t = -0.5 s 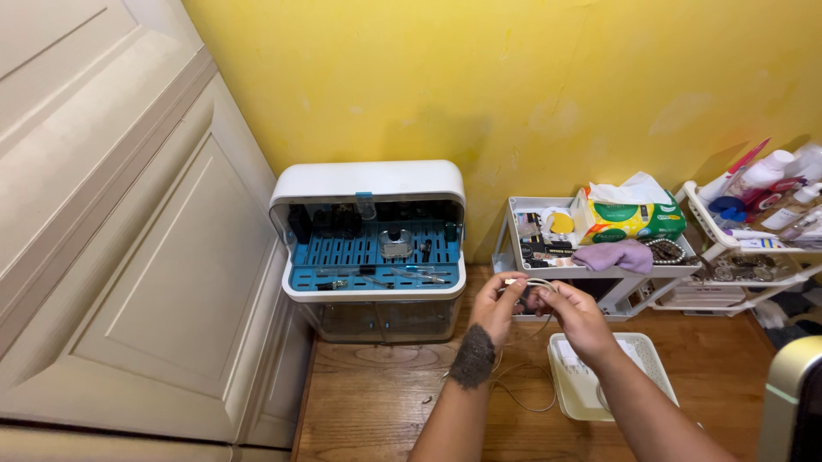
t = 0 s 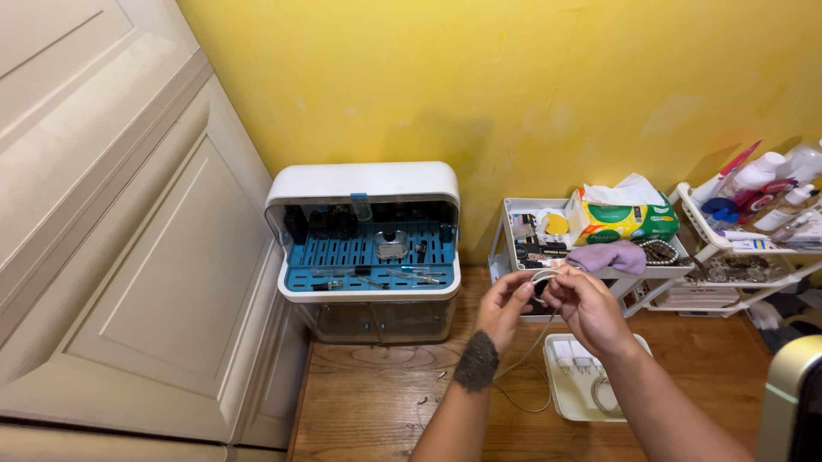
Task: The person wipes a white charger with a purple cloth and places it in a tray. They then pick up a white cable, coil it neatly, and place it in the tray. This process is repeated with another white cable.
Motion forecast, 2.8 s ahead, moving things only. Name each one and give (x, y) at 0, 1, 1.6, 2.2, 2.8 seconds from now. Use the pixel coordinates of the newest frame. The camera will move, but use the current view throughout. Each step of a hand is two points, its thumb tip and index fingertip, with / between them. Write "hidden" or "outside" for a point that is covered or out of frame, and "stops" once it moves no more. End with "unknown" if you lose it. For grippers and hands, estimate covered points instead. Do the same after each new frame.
white cable: (542, 282) (544, 324) (544, 326) (539, 319) (544, 287)
left hand: (526, 286)/(533, 277) (535, 310)/(528, 293) (530, 304)/(529, 286) (523, 312)/(534, 294) (527, 291)/(526, 274)
right hand: (566, 273)/(561, 286) (544, 297)/(542, 316) (552, 292)/(547, 309) (545, 301)/(535, 313) (538, 292)/(540, 286)

